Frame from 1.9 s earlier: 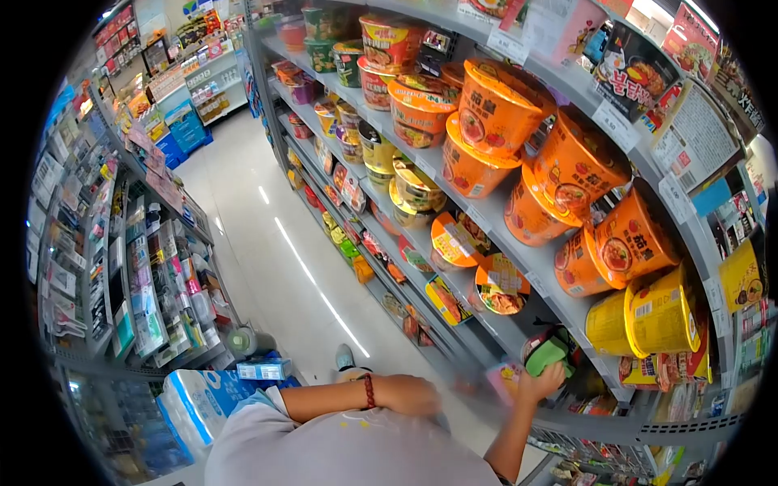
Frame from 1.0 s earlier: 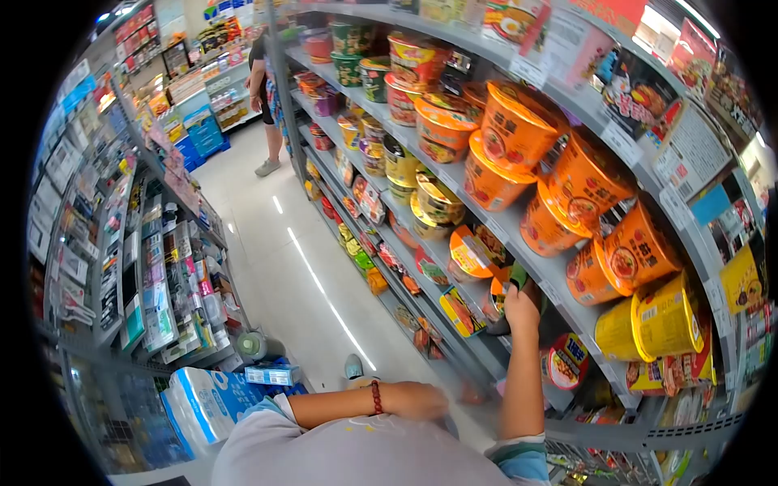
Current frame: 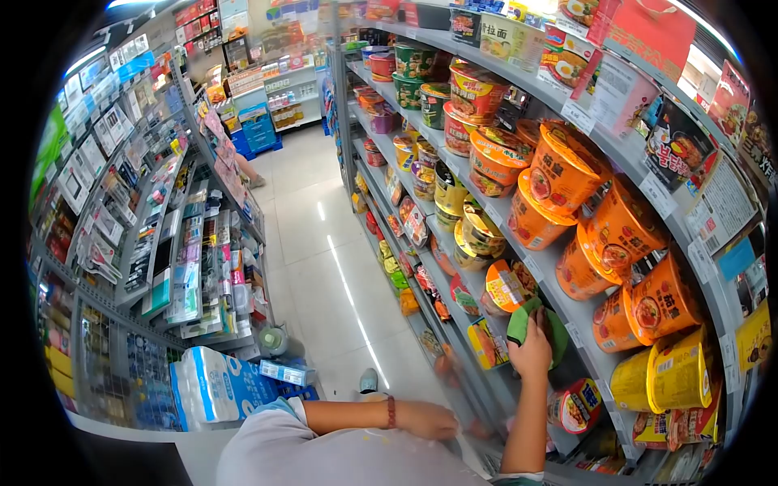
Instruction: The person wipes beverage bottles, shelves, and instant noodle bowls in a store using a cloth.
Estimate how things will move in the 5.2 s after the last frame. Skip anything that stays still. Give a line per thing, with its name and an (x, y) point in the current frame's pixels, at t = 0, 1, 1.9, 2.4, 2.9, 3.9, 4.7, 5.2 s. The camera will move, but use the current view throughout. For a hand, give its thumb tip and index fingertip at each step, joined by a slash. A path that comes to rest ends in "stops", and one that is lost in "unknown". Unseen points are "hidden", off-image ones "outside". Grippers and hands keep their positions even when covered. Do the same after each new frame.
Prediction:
green cleaning cloth: (536, 326) (538, 338) (536, 338) (538, 337) (529, 363) (462, 406) (452, 406) (454, 404)
left hand: (455, 436)/(446, 433) (473, 382)/(474, 381) (531, 317)/(540, 302) (534, 317)/(539, 299) (532, 328)/(539, 319) (471, 376)/(479, 370) (458, 376)/(464, 372) (459, 379)/(465, 375)
right hand: (514, 338)/(535, 312) (518, 342)/(528, 328) (521, 332)/(540, 313) (525, 341)/(538, 320) (535, 377)/(540, 356) (477, 416)/(473, 395) stops

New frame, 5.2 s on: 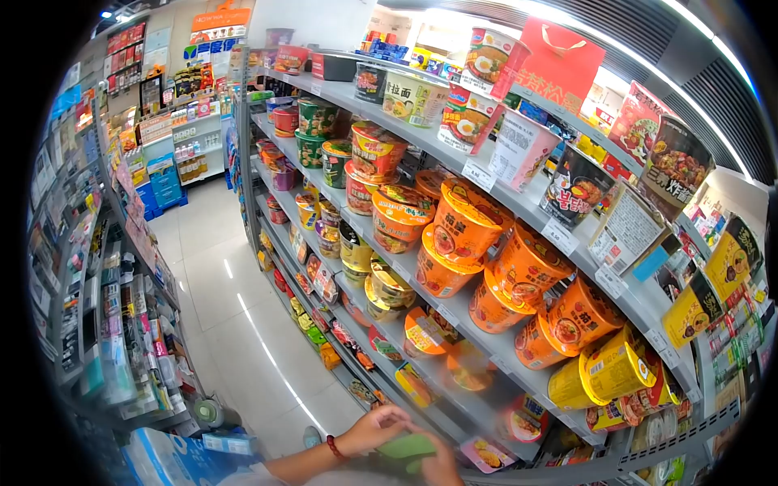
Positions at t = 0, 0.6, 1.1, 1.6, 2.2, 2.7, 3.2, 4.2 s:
green cleaning cloth: (406, 448) (400, 444) (366, 427) (325, 392) (297, 349) (311, 354) stops
left hand: (403, 425)/(408, 420) (392, 425)/(397, 418) (358, 409)/(362, 390) (314, 396)/(329, 386) (292, 368)/(298, 364) (302, 369)/(310, 364) (308, 369)/(313, 364) (309, 372)/(312, 367)
right hand: (427, 451)/(416, 436) (412, 447)/(404, 428) (379, 431)/(368, 417) (340, 390)/(333, 376) (347, 372)/(349, 361) (348, 363)/(350, 355) stops

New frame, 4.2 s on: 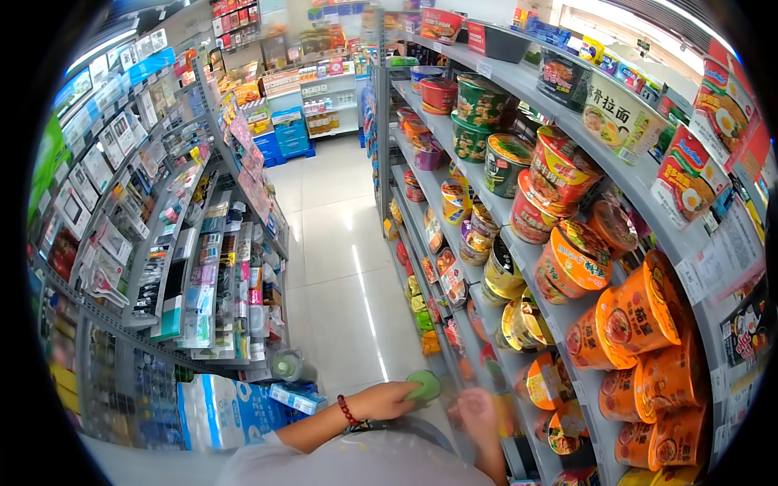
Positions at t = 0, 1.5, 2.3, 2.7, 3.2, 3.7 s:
green cleaning cloth: (423, 386) (445, 333) (421, 306) (423, 323) (425, 309) (424, 276)
left hand: (414, 404)/(419, 397) (426, 349)/(434, 342) (404, 316)/(414, 312) (406, 334)/(417, 328) (411, 319)/(416, 314) (412, 286)/(427, 285)
right hand: (459, 401)/(463, 394) (459, 365)/(467, 359) (432, 340)/(440, 335) (437, 348)/(445, 343) (436, 342)/(445, 336) (408, 317)/(435, 301)

